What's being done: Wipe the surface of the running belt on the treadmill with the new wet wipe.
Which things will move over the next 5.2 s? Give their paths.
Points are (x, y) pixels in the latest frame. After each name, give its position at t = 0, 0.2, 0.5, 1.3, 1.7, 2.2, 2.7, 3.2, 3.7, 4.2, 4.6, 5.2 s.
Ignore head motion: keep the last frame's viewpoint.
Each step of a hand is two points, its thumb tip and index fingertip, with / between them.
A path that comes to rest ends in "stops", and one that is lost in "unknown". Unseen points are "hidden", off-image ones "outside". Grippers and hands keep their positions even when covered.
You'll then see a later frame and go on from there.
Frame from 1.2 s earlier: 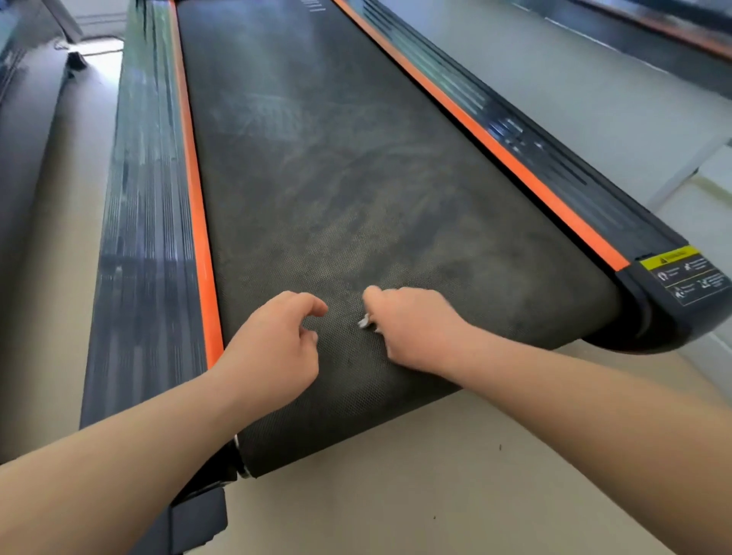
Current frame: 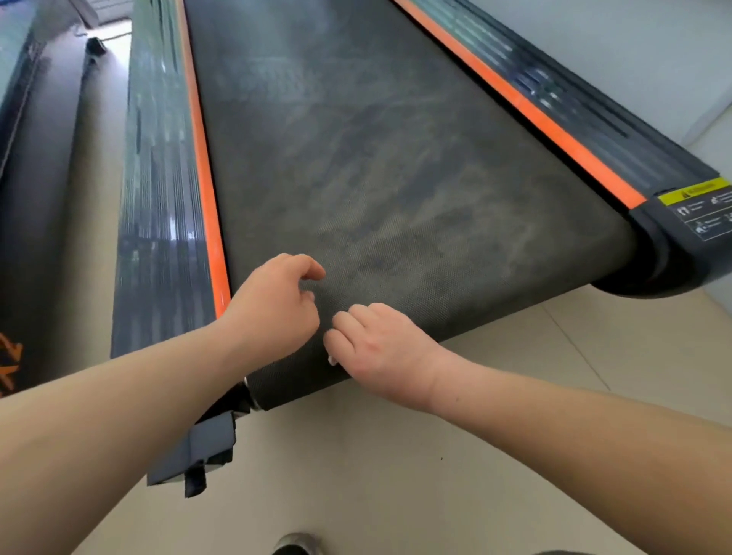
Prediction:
crumpled white wet wipe: (333, 359) (405, 334) (451, 295) (580, 236) (492, 287) (488, 284) (470, 310) (455, 332) (622, 269) (478, 332) (604, 274) (299, 414)
left hand: (306, 288)/(323, 268) (323, 295)/(339, 276) (400, 295)/(419, 279) (442, 286)/(459, 268) (439, 289)/(458, 270) (414, 300)/(431, 285) (294, 364)/(321, 354) (331, 358)/(357, 350) (429, 341)/(454, 334) (429, 331)/(451, 321) (417, 340)/(440, 330) (306, 353)/(328, 345)
right hand: (350, 333)/(356, 346) (430, 314)/(434, 318) (464, 301)/(470, 286) (585, 252)/(584, 251) (508, 290)/(503, 295) (488, 301)/(483, 301) (338, 383)/(330, 407) (469, 337)/(473, 348) (605, 283)/(616, 279) (490, 328)/(494, 334) (582, 289)/(582, 276) (309, 416)/(309, 410)

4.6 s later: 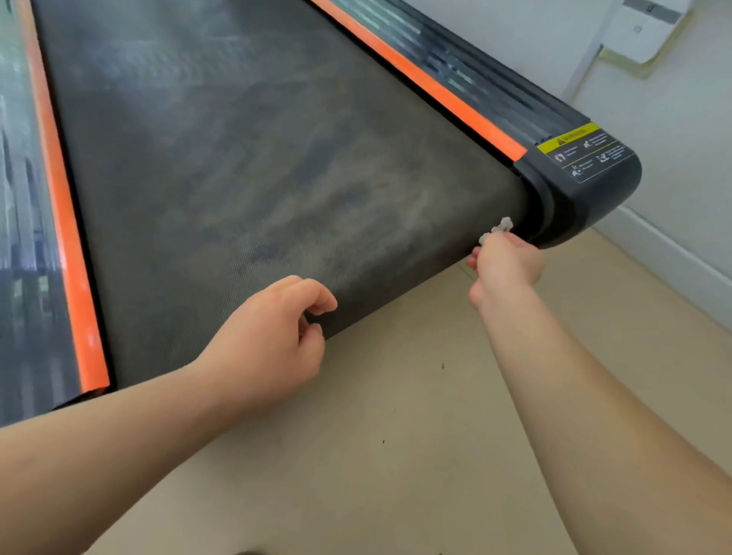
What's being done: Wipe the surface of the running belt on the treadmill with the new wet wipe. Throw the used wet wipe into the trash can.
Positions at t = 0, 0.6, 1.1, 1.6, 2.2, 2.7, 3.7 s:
crumpled white wet wipe: (498, 230) (196, 435) (358, 326) (373, 344) outside hidden hidden
left hand: (306, 328)/(330, 313) (178, 367)/(208, 352) (242, 337)/(265, 324) (364, 298)/(391, 289) outside unknown
right hand: (481, 248)/(479, 235) (208, 434)/(209, 428) (357, 334)/(354, 328) (386, 354)/(380, 350) outside unknown

